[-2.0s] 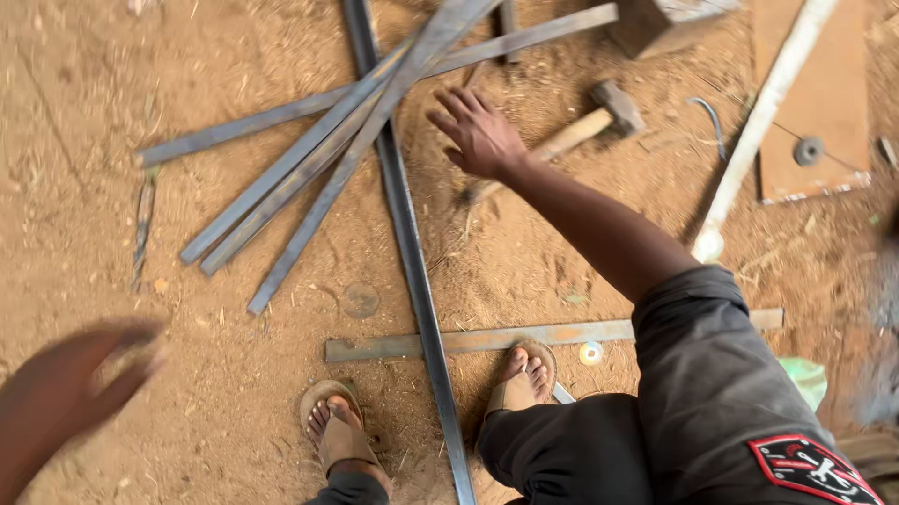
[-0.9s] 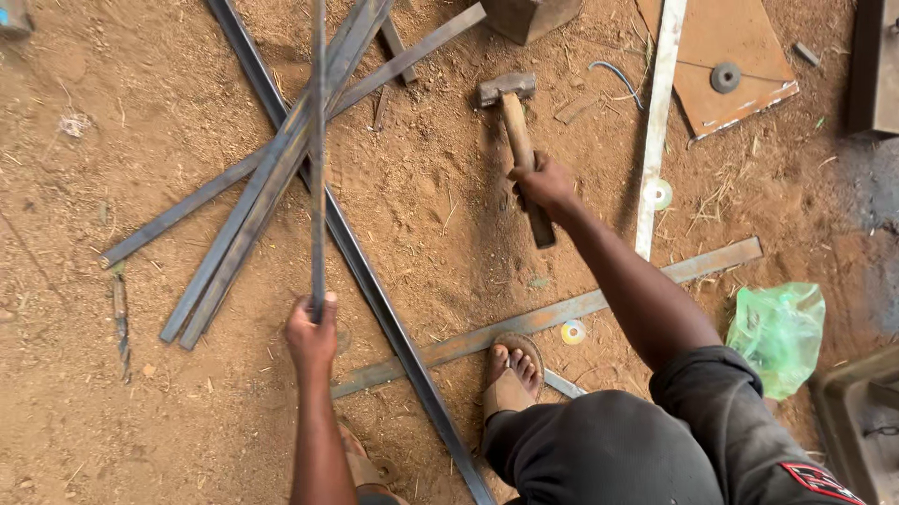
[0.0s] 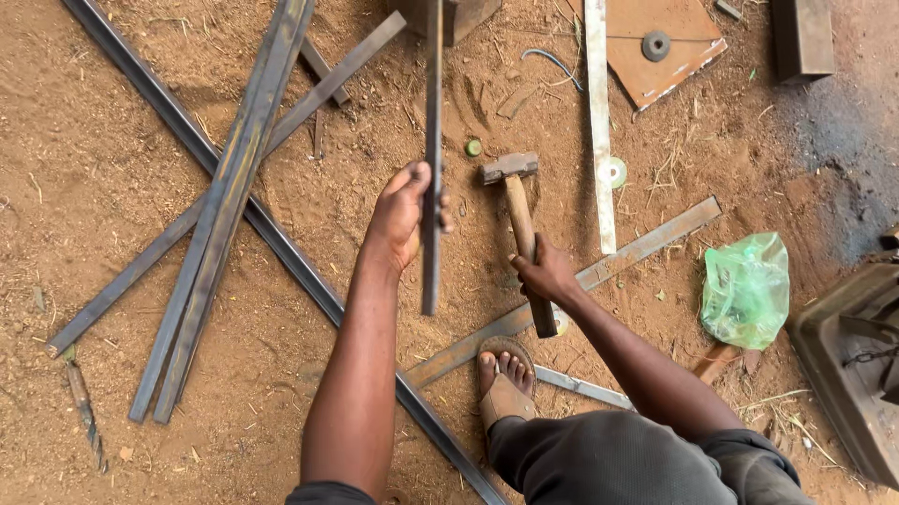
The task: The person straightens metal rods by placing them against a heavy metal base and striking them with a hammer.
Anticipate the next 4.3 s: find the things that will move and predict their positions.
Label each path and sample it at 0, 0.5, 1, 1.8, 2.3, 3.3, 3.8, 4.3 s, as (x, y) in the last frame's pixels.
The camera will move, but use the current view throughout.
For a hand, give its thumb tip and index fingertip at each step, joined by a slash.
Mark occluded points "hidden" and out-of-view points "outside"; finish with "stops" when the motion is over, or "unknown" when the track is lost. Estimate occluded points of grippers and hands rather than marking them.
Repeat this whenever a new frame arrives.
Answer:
flat steel bar: (434, 133) (474, 72) (448, 92) (410, 130) (475, 82) (417, 93) stops
wooden-handled hammer: (523, 224) (519, 226) (495, 231) (495, 231) (495, 231) (481, 182) (457, 4) outside
black sunglasses: hidden hidden hidden (676, 246) (682, 199) (600, 174) stops
left hand: (423, 162)/(443, 166) (432, 38)/(479, 36) (446, 90)/(449, 84) (398, 166)/(417, 165) (444, 57)/(488, 92) (402, 198)/(408, 205) (408, 196)/(415, 216) (410, 187)/(412, 202)
right hand: (513, 257)/(528, 243) (510, 252)/(527, 248) (831, 136)/outside (754, 241)/(843, 175) (672, 222)/(695, 211) (508, 222)/(508, 216) outside unknown

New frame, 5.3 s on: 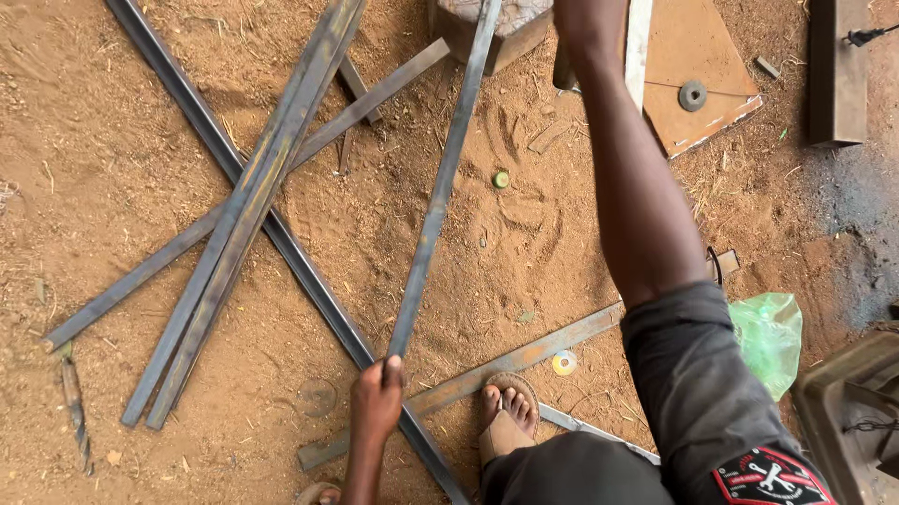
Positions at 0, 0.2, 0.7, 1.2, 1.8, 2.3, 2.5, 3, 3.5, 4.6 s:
flat steel bar: (442, 185) (452, 184) (453, 192) (443, 189) (450, 191) (459, 201) (458, 204) (496, 160) (544, 110) (487, 102)
wooden-handled hammer: (567, 56) (565, 18) (533, 31) (555, 41) (564, 69) (562, 59) (572, 58) (542, 103) (569, 200) (637, 86)
left hand: (397, 354)/(400, 384) (401, 360)/(405, 386) (403, 366)/(407, 390) (394, 362)/(394, 390) (395, 359)/(397, 386) (416, 361)/(427, 383) (422, 362)/(432, 382) (483, 199)/(501, 227) (508, 70)/(544, 87) (475, 177)/(486, 210)
right hand: (551, 6)/(563, 22) (542, 7)/(557, 22) (539, 26)/(558, 36) (531, 25)/(553, 33) (539, 26)/(563, 35) (537, 21)/(564, 28) (545, 18)/(561, 36) (540, 109)/(547, 119) (547, 113)/(549, 108) (655, 45)/(666, 33)

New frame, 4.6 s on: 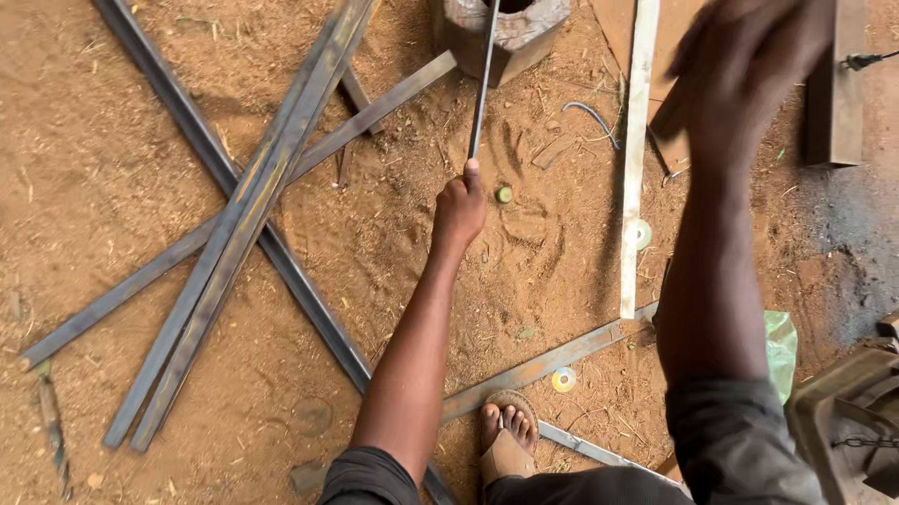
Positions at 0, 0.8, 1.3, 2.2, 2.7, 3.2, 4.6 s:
flat steel bar: (483, 84) (486, 66) (491, 81) (501, 165) (587, 133) (477, 114) (498, 98)
wooden-handled hammer: (677, 98) outside (629, 5) (584, 71) (587, 57) (581, 76) (606, 65)
left hand: (467, 167)/(477, 202) (457, 192)/(464, 225) (453, 223)/(458, 250) (478, 242)/(502, 254) (568, 99)/(620, 135) (437, 222)/(440, 240) (458, 197)/(475, 223)
right hand: (681, 39)/(692, 24) outside outside (576, 86)/(576, 111) (577, 85)/(589, 93) (570, 95)/(573, 105) (604, 10)/(598, 30)

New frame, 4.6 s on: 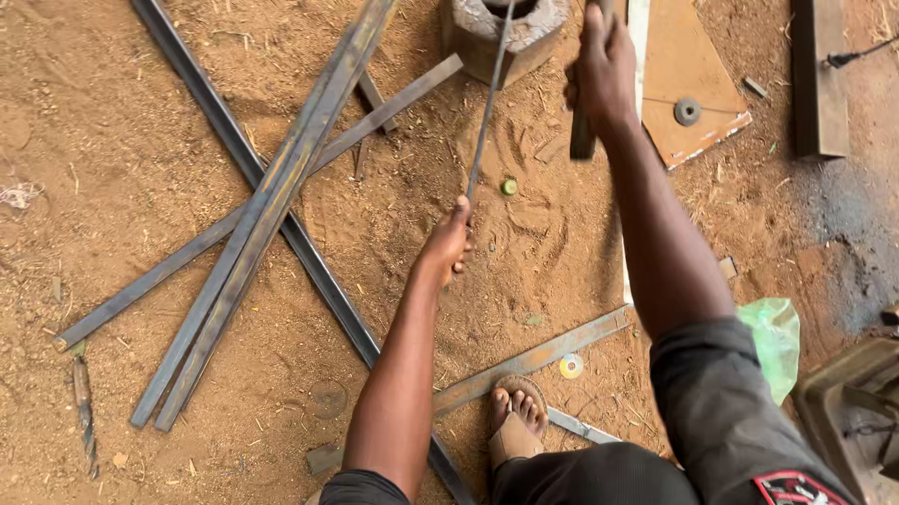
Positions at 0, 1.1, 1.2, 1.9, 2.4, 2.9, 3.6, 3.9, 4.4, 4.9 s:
flat steel bar: (490, 105) (528, 62) (528, 62) (470, 104) (487, 122) (462, 168) (467, 169) (465, 113) (271, 150) (356, 195)
wooden-handled hammer: (590, 70) (575, 81) (576, 80) (584, 45) (579, 38) (562, 19) (575, 168) (580, 169) (568, 166) (565, 167)
left hand: (456, 199)/(473, 224) (497, 23)/(565, 36) (494, 29)/(558, 38) (450, 211)/(458, 227) (454, 243)/(462, 267) (416, 339)/(425, 366) (456, 249)/(450, 270) (454, 203)/(440, 228) outside/(89, 82) (332, 153)/(373, 124)
right hand: (584, 20)/(581, 38) (563, 99)/(571, 69) (565, 100)/(569, 67) (573, 21)/(572, 20) outside outside (566, 193)/(580, 206) (567, 190)/(581, 203) (562, 194)/(570, 207) (562, 194)/(572, 205)

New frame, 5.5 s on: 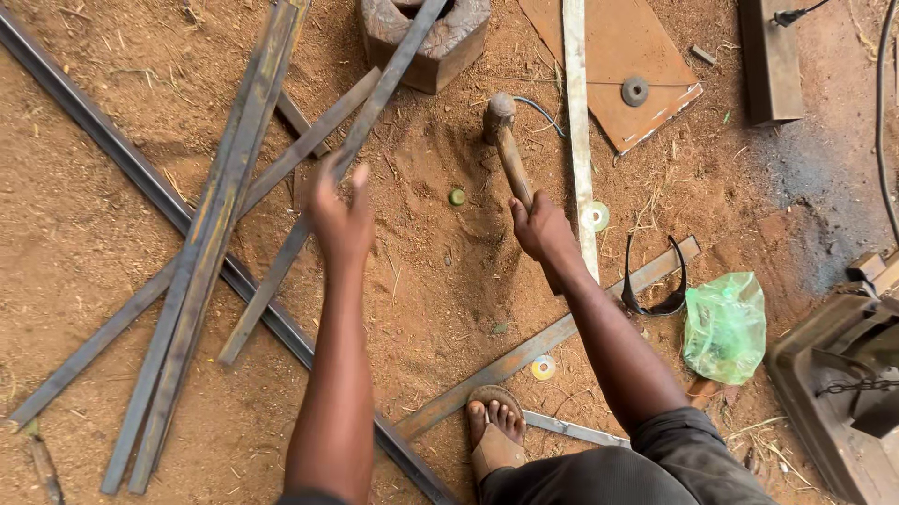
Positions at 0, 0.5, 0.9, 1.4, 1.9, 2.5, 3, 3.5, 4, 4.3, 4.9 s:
flat steel bar: (334, 171) (377, 148) (426, 164) (438, 120) (428, 90) (435, 142) (405, 176) (393, 172) (401, 166) (413, 161) (418, 143)
wooden-handled hammer: (515, 171) (517, 174) (517, 212) (538, 268) (522, 259) (521, 270) (531, 279) (528, 290) (594, 93) (493, 56) (528, 34)
left hand: (360, 178)/(342, 159) (343, 295)/(327, 284) (405, 168)/(449, 170) (433, 104)/(451, 116) (427, 84)/(445, 100) (419, 137)/(446, 156) (392, 273)/(402, 311) (358, 345)/(366, 368) (359, 335)/(363, 362) (367, 327)/(371, 349) (376, 313)/(379, 337)
right hand: (515, 199)/(530, 209) (516, 200)/(529, 211) (518, 239)/(533, 251) (536, 294)/(555, 302) (518, 289)/(534, 300) (522, 307)/(541, 312) (530, 315)/(545, 319) (519, 310)/(526, 310) (658, 1)/outside (485, 53)/(498, 67) (505, 27)/(514, 40)

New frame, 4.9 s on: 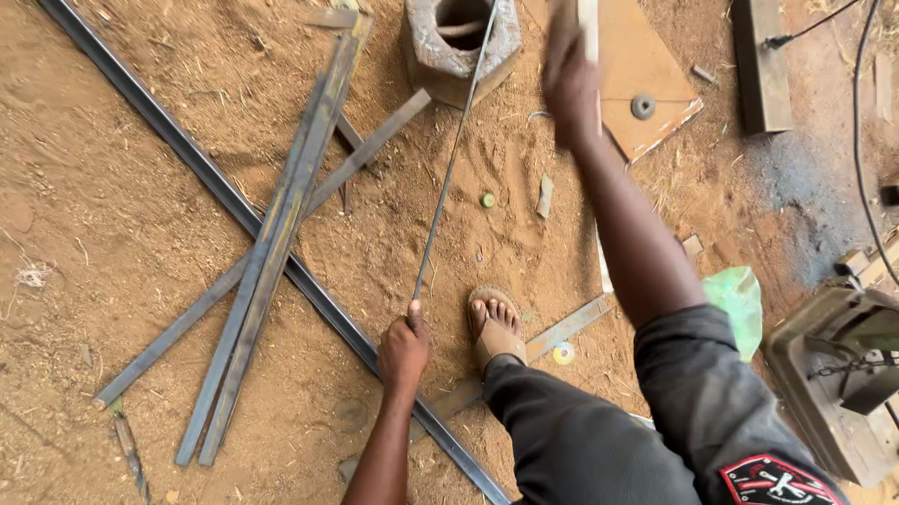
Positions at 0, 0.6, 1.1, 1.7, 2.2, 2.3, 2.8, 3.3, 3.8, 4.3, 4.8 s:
flat steel bar: (454, 154) (472, 142) (496, 158) (542, 91) (498, 130) (466, 149) (426, 176) (437, 185) (422, 203) (427, 216) (422, 241)
wooden-handled hammer: (562, 56) (549, 85) (542, 211) (539, 210) (540, 210) (541, 213) (595, 121) (543, 55) (631, 30) (595, 66) (553, 86)
left hand: (416, 313)/(416, 337) (443, 264)/(442, 293) (481, 193)/(509, 202) (522, 44)/(567, 45) (491, 138)/(507, 149) (459, 193)/(458, 192) (369, 368)/(353, 349) (372, 361)/(363, 351) (360, 375)/(348, 374) (365, 370)/(354, 372) (344, 382)/(329, 376)
right hand: (543, 50)/(547, 61) (555, 68)/(560, 69) (533, 228)/(546, 233) (535, 228)/(547, 232) (535, 230)/(548, 233) (535, 235)/(546, 238) (597, 173)/(598, 178) (538, 77)/(550, 68) outside (592, 9)/(586, 28) (548, 85)/(547, 113)

